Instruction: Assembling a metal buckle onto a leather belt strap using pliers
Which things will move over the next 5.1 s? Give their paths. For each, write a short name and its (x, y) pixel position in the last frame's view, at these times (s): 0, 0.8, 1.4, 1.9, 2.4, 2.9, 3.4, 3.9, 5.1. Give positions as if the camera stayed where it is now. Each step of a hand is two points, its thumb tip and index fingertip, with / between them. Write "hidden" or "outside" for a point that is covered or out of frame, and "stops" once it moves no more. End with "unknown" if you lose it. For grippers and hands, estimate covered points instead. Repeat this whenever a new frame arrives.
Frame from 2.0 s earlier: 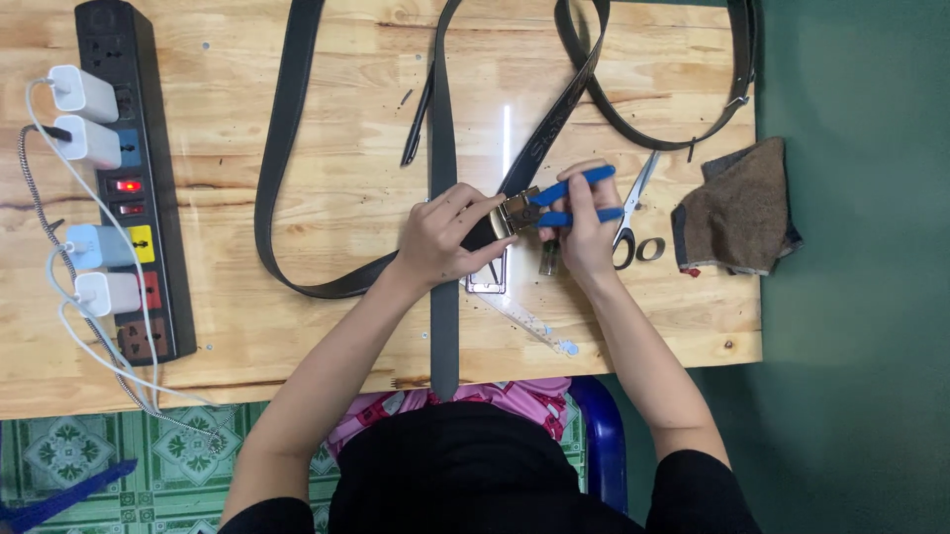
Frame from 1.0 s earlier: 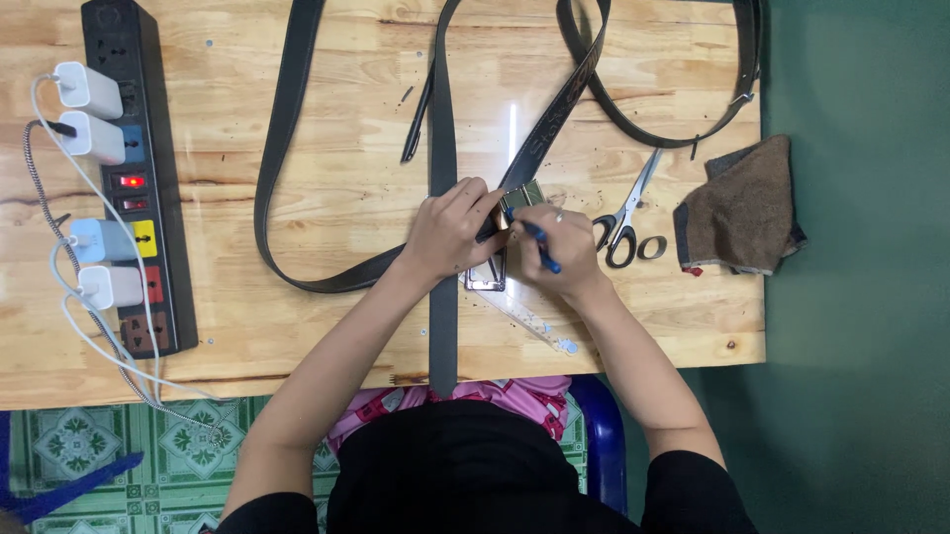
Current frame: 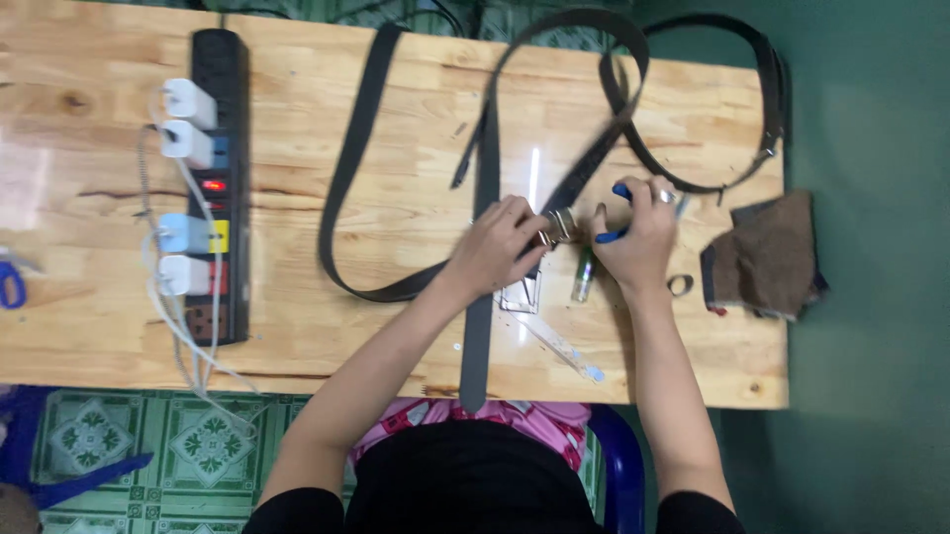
blue-handled pliers: (620, 208) (620, 207) (635, 223) stops
gold metal belt buckle: (558, 227) (550, 226) (570, 242) (551, 243) (565, 233) (559, 229) (559, 227) (563, 228) (598, 214)
black leather belt strap: (332, 205) (325, 211) (307, 193) (304, 178) (302, 176) (304, 176) (307, 177) (298, 177) (296, 179)
left hand: (546, 249)/(546, 226) (548, 250)/(542, 230) (557, 269)/(565, 242) (559, 266)/(531, 225) (548, 251)/(515, 252) (533, 239)/(515, 251) (520, 238)/(513, 248) (531, 235)/(517, 216) (546, 251)/(520, 236)
right hand: (606, 207)/(621, 188) (590, 205)/(608, 182) (555, 253)/(549, 229) (553, 239)/(540, 222) (552, 238)/(561, 209) (552, 224)/(545, 214) (559, 220)/(552, 209) (562, 217)/(559, 205) (584, 208)/(607, 189)

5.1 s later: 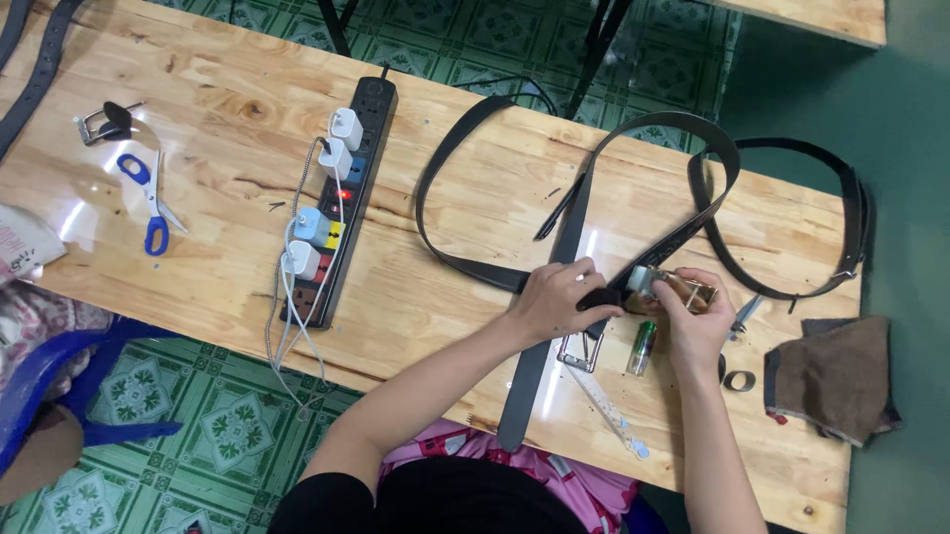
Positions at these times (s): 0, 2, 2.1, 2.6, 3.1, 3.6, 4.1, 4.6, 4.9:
gold metal belt buckle: (671, 291) (641, 286) stops
white earbud: hidden hidden hidden hidden (547, 390) (532, 400) stops
left hand: (621, 311)/(599, 292) (619, 304)/(618, 267) stops

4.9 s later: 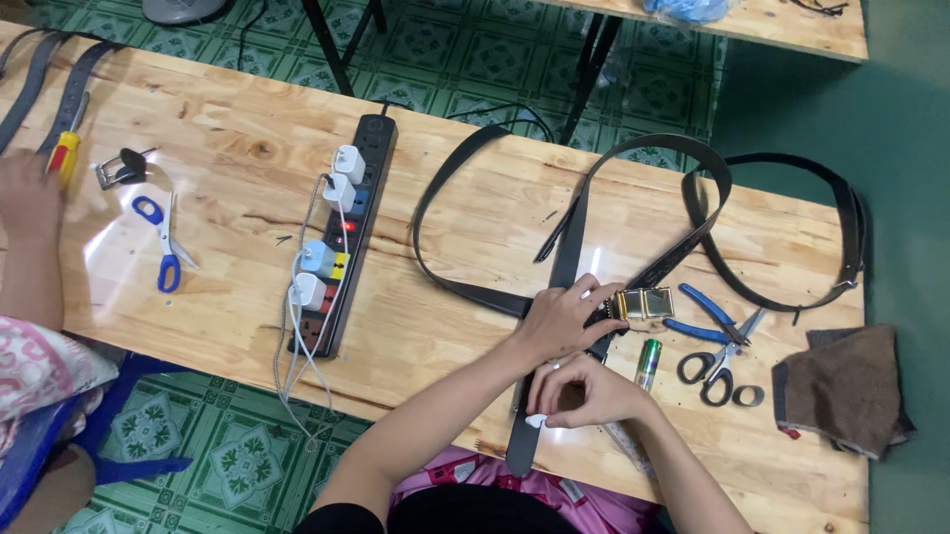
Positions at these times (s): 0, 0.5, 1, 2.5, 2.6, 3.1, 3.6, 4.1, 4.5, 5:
gold metal belt buckle: (644, 304) (641, 299) (643, 299) (641, 283) (639, 284) (647, 292) (627, 300) stops
black leather belt strap: (417, 223) (417, 221) (417, 221) (426, 215) (422, 220) (413, 230) (418, 230) (418, 230) (419, 228) (441, 208)
white earbud: (536, 420) (537, 422) (539, 421) (637, 294) (638, 287) (675, 272) (649, 278) stops
left hand: (625, 324)/(626, 286) (625, 321)/(625, 280) (625, 320)/(627, 279) (622, 303)/(615, 266) (620, 306)/(615, 269) (618, 323)/(602, 280) (597, 305)/(607, 280) (604, 309)/(611, 280) (604, 309)/(609, 281) (613, 310)/(619, 277)
right hand: (533, 428)/(541, 419) (536, 429)/(542, 422) (539, 429)/(543, 422) (638, 304)/(642, 299) (636, 300)/(641, 293) (670, 285)/(671, 284) (648, 289)/(648, 290) stops

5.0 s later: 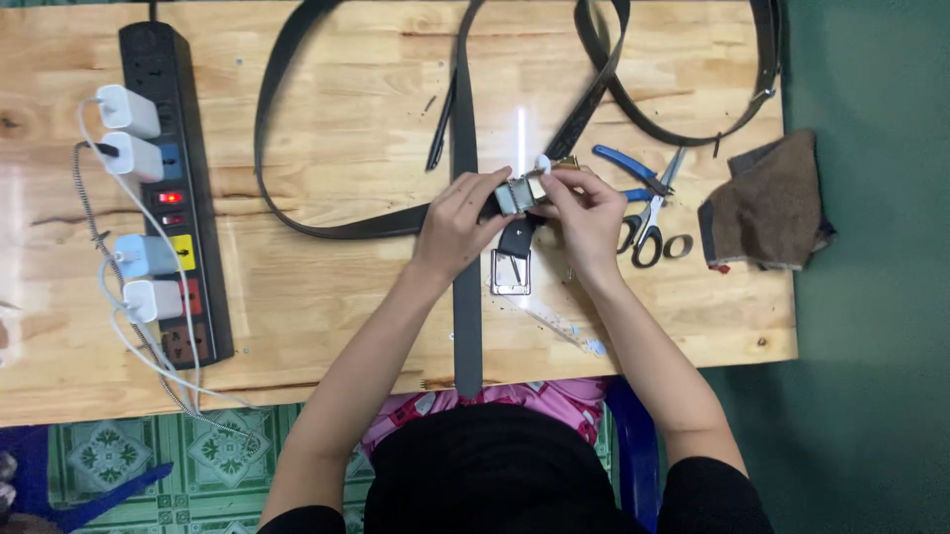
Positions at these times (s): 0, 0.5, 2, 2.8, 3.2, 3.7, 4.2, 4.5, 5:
gold metal belt buckle: (528, 188) (532, 186) (553, 172) (547, 180) (536, 181) (529, 187) stops
white earbud: (543, 163) (546, 160) (569, 143) (553, 158) (546, 158) (537, 164) (547, 160) (544, 160) (537, 166)
left hand: (517, 209)/(512, 171) (507, 205)/(501, 155) (515, 202)/(507, 175) stops
right hand: (542, 173)/(549, 169) (546, 173)/(549, 168) (567, 163)/(571, 158) (549, 173)/(555, 167) (541, 175)/(548, 170) (534, 177)/(539, 172) (547, 170)/(551, 165) (541, 173)/(546, 168) (535, 179)/(542, 174)

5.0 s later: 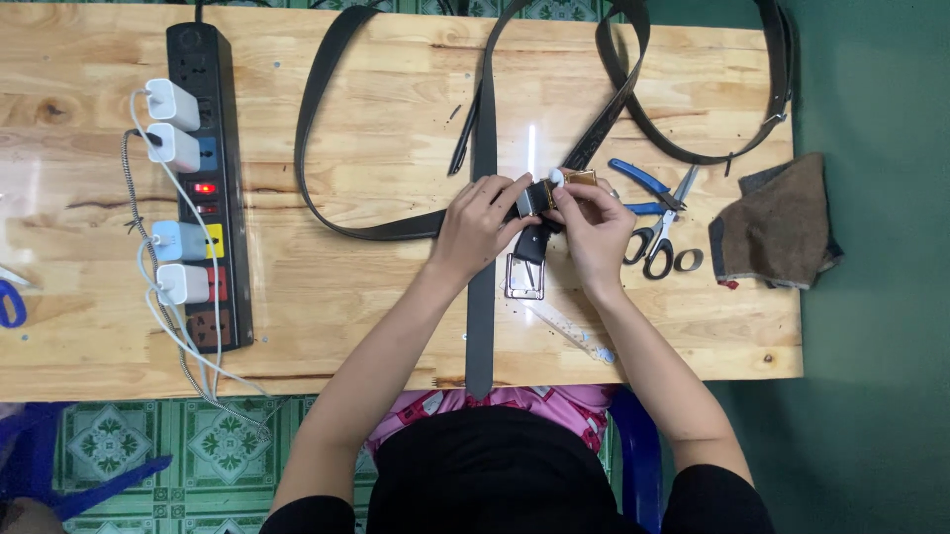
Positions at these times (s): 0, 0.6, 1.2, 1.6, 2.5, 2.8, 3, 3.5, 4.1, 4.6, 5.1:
gold metal belt buckle: (545, 194) (541, 195) (545, 189) (546, 186) (546, 185) (547, 184) (549, 186) (548, 171) (563, 188) (561, 193) (568, 190)
black leather belt strap: (300, 156) (293, 171) (294, 175) (294, 173) (298, 170) (295, 168) (305, 150) (316, 136) (311, 136) (306, 135) (311, 128)
white earbud: (557, 177) (679, 150) hidden hidden hidden hidden hidden hidden hidden hidden hidden
left hand: (535, 214)/(534, 180) (535, 217)/(522, 186) (529, 209)/(524, 175) (530, 208)/(524, 174) (529, 207)/(523, 173) (531, 210)/(523, 175) (540, 212)/(522, 178) (537, 198)/(518, 163) (537, 199)/(532, 168) (529, 202)/(529, 177) (538, 207)/(534, 178)
right hand: (554, 189)/(561, 185) (671, 164)/(672, 172) unknown

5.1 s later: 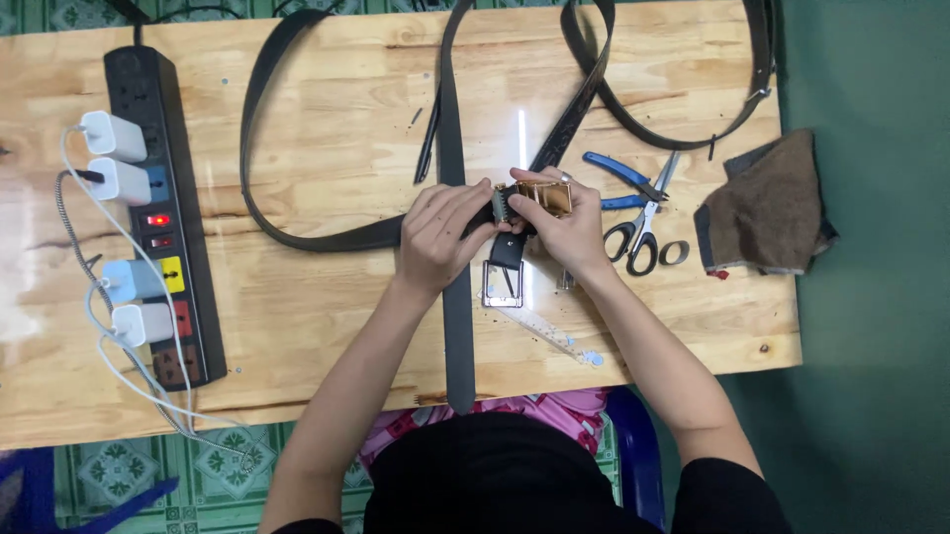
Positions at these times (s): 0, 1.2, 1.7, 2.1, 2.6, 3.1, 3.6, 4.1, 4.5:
blue-handled pliers: (626, 184) (626, 184) (626, 184) (626, 184) (626, 184) (626, 184) (613, 194) (680, 150) (590, 146)
gold metal belt buckle: (534, 199) (564, 170) (504, 190) (500, 206) (497, 202) (495, 214) (471, 233) (465, 229) (466, 207)
black leather belt strap: (245, 160) (240, 164) (231, 162) (235, 161) (237, 162) (247, 152) (220, 173) (217, 172) (217, 166)
left hand: (502, 220)/(494, 191) (490, 195)/(479, 169) (490, 200)/(479, 174) (487, 201)/(484, 184) (504, 209)/(491, 181) (489, 206)/(478, 172) (466, 214)/(472, 180) (459, 210)/(470, 177) (481, 215)/(458, 185)
right hand: (517, 197)/(517, 169) (570, 171)/(569, 142) (516, 194)/(509, 171) (506, 204)/(512, 172) (505, 202)/(507, 182) (637, 181)/(637, 165) (604, 233)/(611, 193) (640, 177)/(717, 82) (599, 169)/(624, 152)

